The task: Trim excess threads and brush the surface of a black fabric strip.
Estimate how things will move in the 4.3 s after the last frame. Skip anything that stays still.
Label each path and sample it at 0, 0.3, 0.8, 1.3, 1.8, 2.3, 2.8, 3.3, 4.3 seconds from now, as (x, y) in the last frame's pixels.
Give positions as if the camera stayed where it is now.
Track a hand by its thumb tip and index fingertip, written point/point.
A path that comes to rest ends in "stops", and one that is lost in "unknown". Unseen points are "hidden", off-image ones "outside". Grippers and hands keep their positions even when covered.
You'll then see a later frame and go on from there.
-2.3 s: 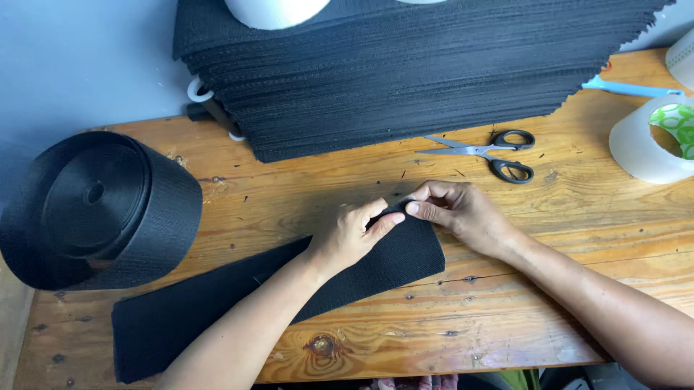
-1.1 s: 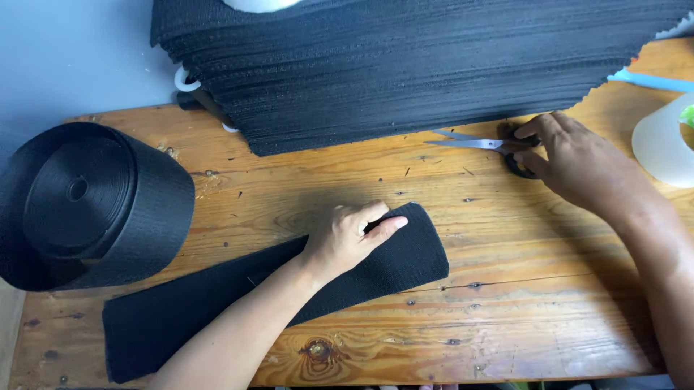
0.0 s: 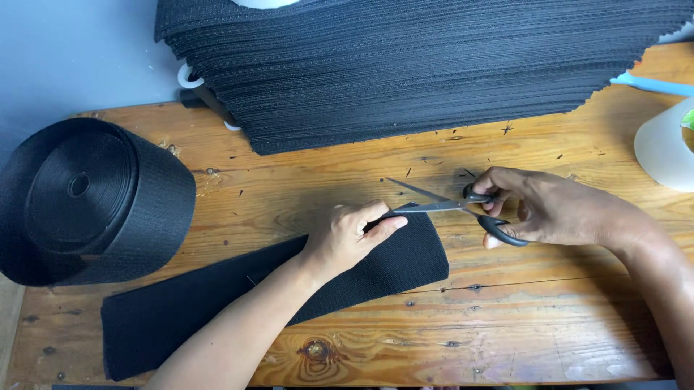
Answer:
right hand: (487, 245)/(478, 202) (489, 236)/(476, 211) (492, 229)/(482, 211) (491, 229)/(478, 212) (492, 226)/(481, 201) (494, 227)/(485, 208) (490, 226)/(480, 211) (493, 227)/(484, 210) (483, 229)/(483, 213)

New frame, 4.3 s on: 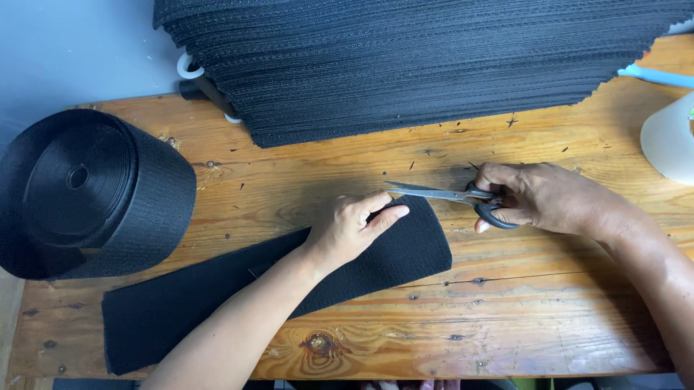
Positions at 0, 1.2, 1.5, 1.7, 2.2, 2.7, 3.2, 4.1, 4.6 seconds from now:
black-handled scissors: (460, 195) (487, 151) (465, 175) (459, 195) (456, 200) (456, 200) (456, 198) (470, 175) (529, 134)
left hand: (402, 213)/(383, 218) (401, 213)/(382, 216) (401, 213)/(380, 218) (401, 213)/(379, 218) (400, 213)/(383, 217) (400, 215)/(393, 200) (399, 210)/(386, 216) (400, 211)/(379, 219) (402, 208)/(380, 216)
right hand: (486, 221)/(487, 205) (519, 171)/(526, 145) (493, 213)/(491, 180) (490, 232)/(485, 190) (488, 234)/(483, 194) (488, 226)/(485, 207) (488, 228)/(486, 217) (492, 203)/(492, 194) (554, 154)/(567, 118)

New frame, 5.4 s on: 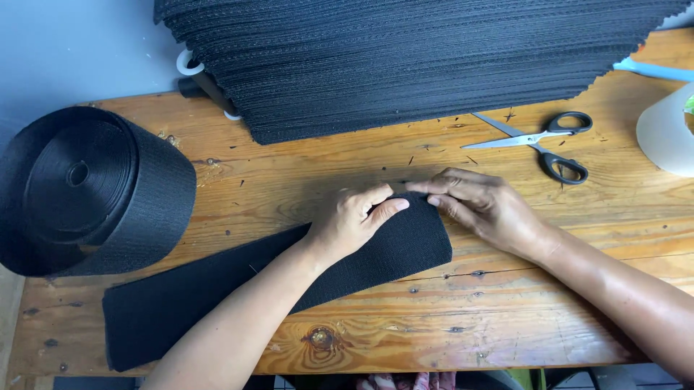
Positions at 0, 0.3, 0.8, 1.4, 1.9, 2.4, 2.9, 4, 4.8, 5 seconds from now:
black fabric strip: (279, 275) (279, 275) (277, 276) (272, 278) (272, 275) (278, 278) (285, 261) (248, 253) stops
black-handled scissors: (530, 140) (530, 140) (530, 140) (530, 140) (530, 140) (530, 140) (530, 140) (523, 140) (662, 146) (637, 143)
left hand: (404, 201)/(384, 212) (404, 199)/(387, 212) (403, 201)/(379, 213) (387, 184)/(363, 203) (397, 185)/(374, 199) (401, 189)/(384, 190) (374, 184)/(365, 172) (316, 168)/(310, 180) stops
right hand: (424, 197)/(406, 187) (435, 201)/(430, 175) (419, 209)/(426, 210) (455, 188)/(444, 213) (413, 219)/(416, 239) (417, 212)/(423, 225) (446, 193)/(444, 197) (511, 159)/(523, 130) (647, 148)/(657, 155) (621, 139)/(628, 125)

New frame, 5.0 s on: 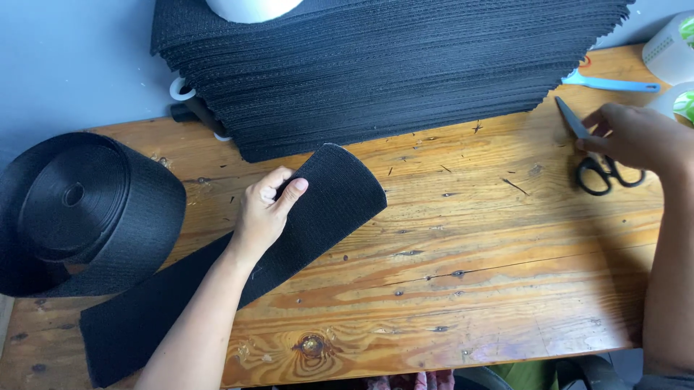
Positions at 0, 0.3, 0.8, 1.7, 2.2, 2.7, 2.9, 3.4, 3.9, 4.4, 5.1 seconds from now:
black-handled scissors: (589, 145) (563, 152) stops
light blue brush: (608, 83) (608, 83) (619, 75) (521, 149) (545, 192) (496, 262) (451, 162) (500, 164) (480, 135) (533, 143) (433, 157)
left hand: (303, 181)/(298, 192) (303, 180)/(297, 193) (301, 179)/(293, 193) (298, 179)/(288, 195) (297, 179)/(287, 196) (296, 181)/(284, 199) (294, 178)/(292, 191) (298, 182)/(287, 198) (299, 181)/(289, 198) (301, 181)/(299, 192) (291, 178)/(291, 189)
right hand: (580, 143)/(586, 131) (607, 85)/(594, 56) (617, 74)/(627, 68) (523, 154)/(519, 158) (553, 185)/(541, 200) (502, 256)/(482, 266) (451, 170)/(441, 156) (504, 157)/(488, 157) (482, 134)/(474, 127) (526, 148)/(514, 133) (421, 166)/(417, 156)

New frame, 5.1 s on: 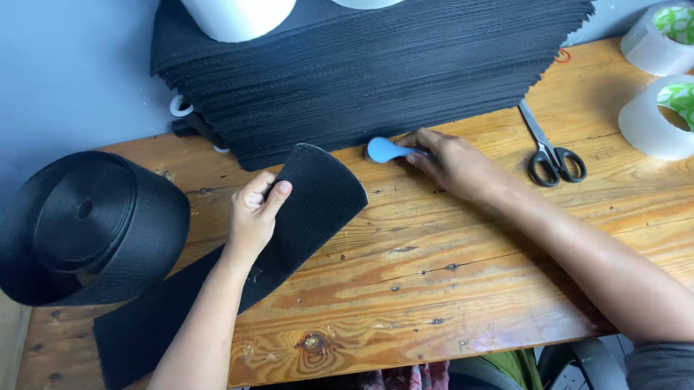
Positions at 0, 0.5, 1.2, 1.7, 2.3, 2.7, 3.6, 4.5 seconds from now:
black fabric strip: (234, 270) (236, 269) (254, 268) (259, 267) (262, 267) (262, 267) (265, 266) (339, 233)
light blue brush: (410, 153) (446, 150) (458, 139) (431, 157) (422, 223) (402, 201) (432, 141) (454, 142)
left hand: (285, 182)/(286, 192) (288, 184)/(279, 202) (338, 196)/(325, 206) (350, 206)/(338, 204) (352, 206)/(340, 203) (352, 206)/(341, 203) (354, 207)/(343, 205) (357, 203)/(344, 198)
right hand: (408, 164)/(403, 155) (455, 155)/(444, 150) (463, 142)/(466, 150) (426, 161)/(430, 162) (413, 226)/(414, 229) (393, 202)/(407, 206) (429, 147)/(438, 142) (448, 166)/(470, 154)

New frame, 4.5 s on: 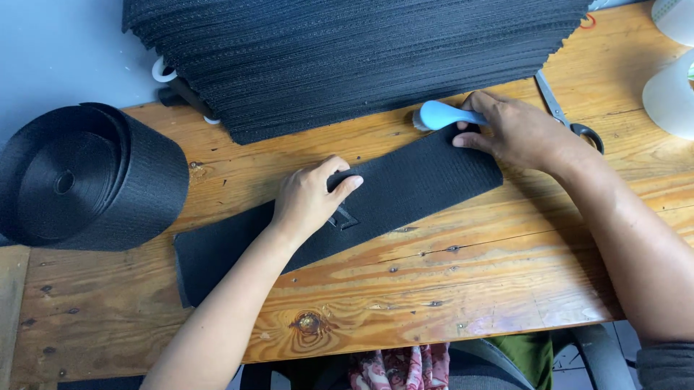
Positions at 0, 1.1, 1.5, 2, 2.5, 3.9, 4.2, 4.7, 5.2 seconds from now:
black fabric strip: (338, 211) (332, 213) (336, 211) (336, 213) (341, 209) (334, 207) (334, 206) (326, 201) (327, 201)
light blue brush: (464, 116) (427, 177) (432, 193) (412, 169) (414, 159) (437, 141) (449, 124) (492, 76) (481, 108)
left hand: (358, 180)/(345, 175) (355, 180)/(344, 173) (356, 182)/(344, 175) (355, 180)/(345, 175) (340, 184)/(337, 173) (334, 187)/(328, 175) (332, 184)/(325, 172) (327, 183)/(319, 170) (327, 183)/(320, 169)
right hand: (457, 142)/(481, 129) (421, 181)/(416, 179) (429, 195)/(437, 210) (403, 169)/(398, 165) (406, 162)/(397, 152) (436, 147)/(420, 138) (451, 134)/(437, 117) (490, 88)/(481, 68) (473, 130)/(495, 120)

